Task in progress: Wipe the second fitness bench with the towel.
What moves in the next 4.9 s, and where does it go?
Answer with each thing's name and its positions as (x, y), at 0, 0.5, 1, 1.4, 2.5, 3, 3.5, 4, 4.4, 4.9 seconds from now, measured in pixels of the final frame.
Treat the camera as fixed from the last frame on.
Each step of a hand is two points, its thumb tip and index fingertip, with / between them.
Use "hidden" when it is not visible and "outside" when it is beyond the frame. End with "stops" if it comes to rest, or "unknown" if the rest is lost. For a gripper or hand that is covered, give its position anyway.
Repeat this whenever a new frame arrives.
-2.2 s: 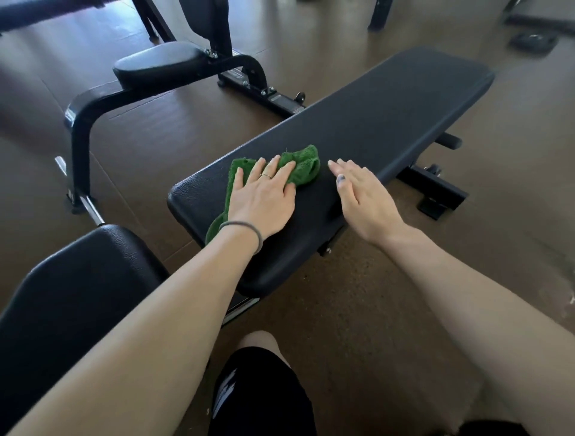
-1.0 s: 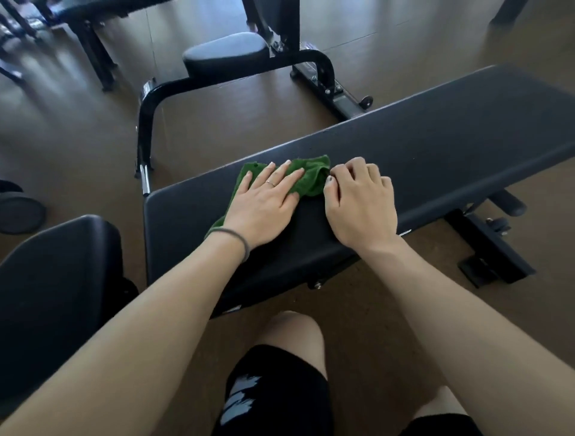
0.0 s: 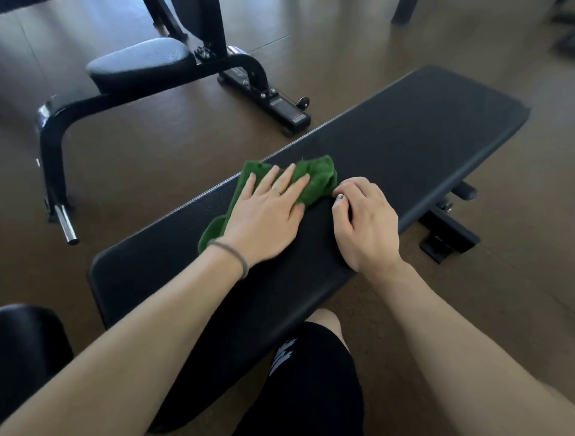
green towel: (270, 191) (289, 179) (316, 183) (319, 163) (349, 167) (294, 226) (322, 237) (376, 225) (413, 166) (385, 141)
left hand: (300, 199)/(304, 169) (322, 191)/(326, 165) (348, 194)/(352, 166) (343, 170)/(350, 146) (239, 184)/(230, 172) (238, 185)/(230, 173) (238, 185)/(229, 174) (274, 188)/(269, 175) (306, 201)/(297, 189) (279, 241)/(260, 229)
right hand: (345, 194)/(338, 202) (383, 173)/(375, 180) (397, 169)/(384, 173) (397, 167)/(386, 174) (312, 174)/(329, 149) (254, 233)/(269, 196) (291, 247)/(289, 216) (353, 223)/(349, 198) (380, 163)/(377, 142) (360, 147)/(345, 130)

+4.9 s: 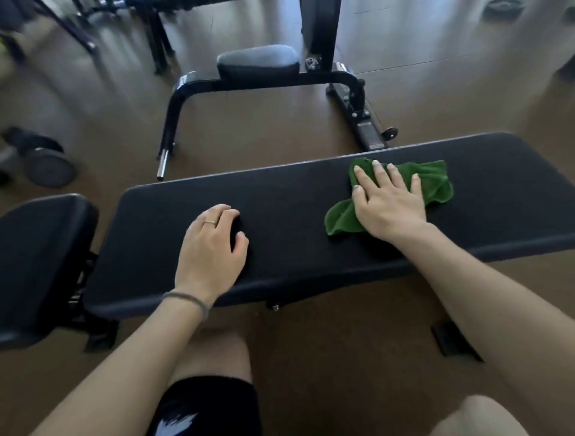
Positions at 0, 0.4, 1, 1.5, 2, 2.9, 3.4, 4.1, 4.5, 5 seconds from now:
green towel: (388, 191) (339, 190) (219, 192) (253, 198) (281, 235) (403, 197) (339, 175) (366, 174) (413, 161) (405, 192)
left hand: (237, 232)/(232, 217) (225, 230)/(224, 218) (208, 230)/(208, 232) (215, 230)/(214, 231) (215, 225)/(219, 228) (330, 218)/(325, 219) (324, 220)/(317, 220) (327, 221)/(322, 223) stops
right hand: (354, 187)/(356, 167) (308, 196)/(302, 174) (205, 239)/(185, 222) (222, 232)/(210, 210) (248, 253)/(247, 224) (372, 197)/(368, 173) (311, 189)/(296, 173) (343, 174)/(336, 155) (393, 155)/(389, 139) (383, 188)/(376, 166)

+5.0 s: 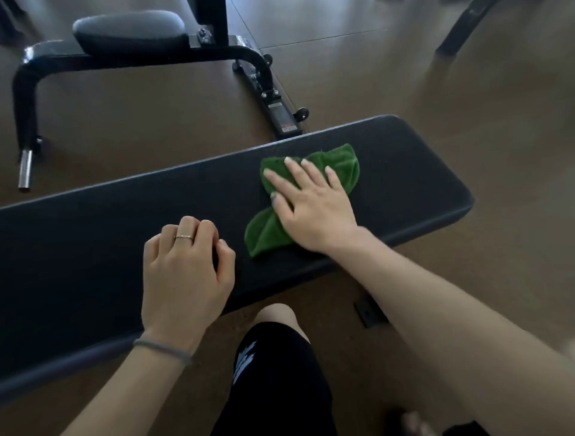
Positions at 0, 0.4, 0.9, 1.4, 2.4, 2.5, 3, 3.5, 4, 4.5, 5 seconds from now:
green towel: (301, 191) (353, 212) (397, 197) (409, 207) (370, 142) (352, 156) (381, 141) (387, 147) (417, 180) (427, 199) (291, 224)
left hand: (215, 241)/(208, 246) (306, 204)/(297, 206) (326, 203)/(316, 206) (330, 202)/(317, 205) (326, 205)/(316, 206) (325, 205)/(316, 207) (328, 206)/(317, 208) (330, 205)/(317, 208) (331, 205)/(318, 207) (329, 205)/(318, 207) (233, 184)/(241, 187)
right hand: (276, 190)/(269, 164) (338, 207)/(331, 180) (379, 194)/(376, 169) (396, 199)/(397, 179) (338, 139)/(341, 118) (316, 160)/(311, 136) (387, 123)/(388, 116) (394, 120)/(408, 112) (426, 157)/(431, 141) (415, 181)/(427, 165) (235, 262)/(234, 222)

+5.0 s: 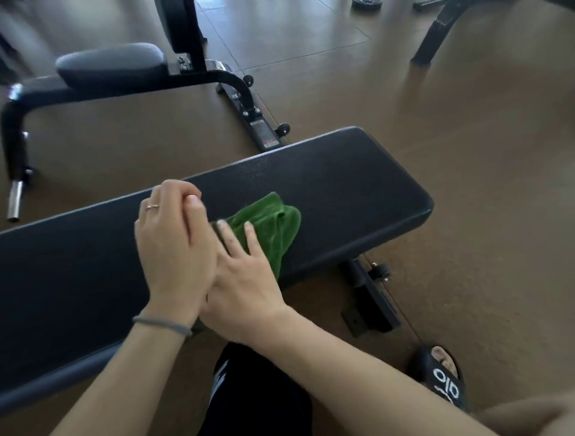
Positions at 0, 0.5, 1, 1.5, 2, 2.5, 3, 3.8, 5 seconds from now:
green towel: (256, 238) (258, 247) (258, 193) (234, 238) (230, 248) (247, 227) (336, 162) outside outside
left hand: (186, 204)/(197, 207) (170, 254)/(171, 250) (145, 259)/(150, 253) (70, 284)/(79, 278) (118, 261)/(119, 257) (249, 222)/(209, 179) (321, 164)/(332, 144) outside outside
right hand: (199, 278)/(200, 239) (218, 267)/(217, 236) (205, 191)/(208, 167) (210, 240)/(193, 219) (206, 248)/(189, 227) (258, 207)/(257, 172) (355, 161)/(363, 146) outside outside

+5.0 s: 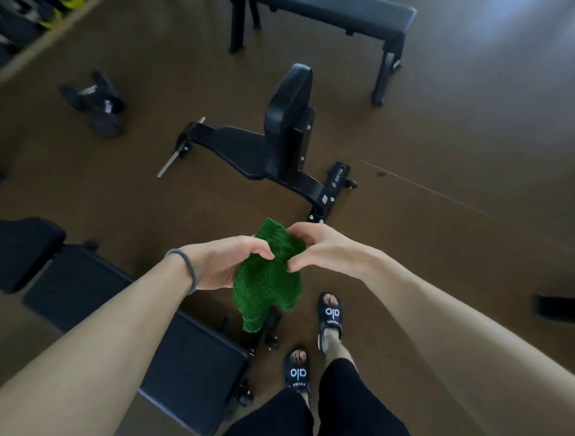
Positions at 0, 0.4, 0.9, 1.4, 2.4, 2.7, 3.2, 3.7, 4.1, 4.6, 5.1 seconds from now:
green towel: (267, 274) (253, 189) (197, 127) (209, 130) (245, 143) (256, 140) (258, 143) (246, 149) (247, 144) (223, 141) (233, 143)
left hand: (271, 252)/(285, 252) (239, 179)/(250, 167) (190, 115)/(192, 110) (213, 113)/(218, 110) (251, 153)/(256, 140) (259, 148)/(265, 136) (262, 153)/(271, 143) (258, 153)/(267, 146) (259, 137)/(264, 130) (233, 131)/(236, 123) (243, 147)/(252, 138)
right hand: (290, 263)/(282, 245) (259, 182)/(252, 173) (198, 130)/(202, 127) (209, 128)/(217, 128) (265, 151)/(273, 147) (268, 151)/(277, 149) stops

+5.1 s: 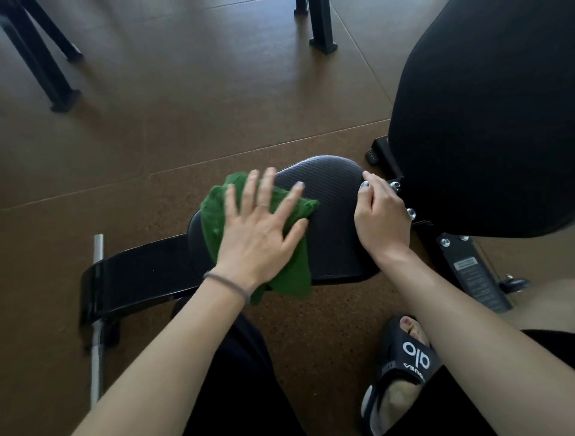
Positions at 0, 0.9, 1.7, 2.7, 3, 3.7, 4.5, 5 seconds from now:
green towel: (258, 234) (335, 203) (352, 211) (236, 248) (302, 238) (235, 255) (326, 230) (351, 199)
left hand: (301, 221)/(294, 186) (373, 216)/(371, 180) (389, 221)/(383, 194) (267, 258)/(255, 232) (351, 262)/(339, 232) (211, 236)/(189, 226) (370, 248)/(360, 217) (392, 199)/(377, 195)
right hand: (367, 184)/(364, 172) (396, 198)/(367, 194) (403, 206)/(380, 203) (372, 214)/(386, 202) (379, 211)/(389, 200) (378, 211)/(390, 201) (401, 208)/(378, 206) (399, 229)/(383, 217)

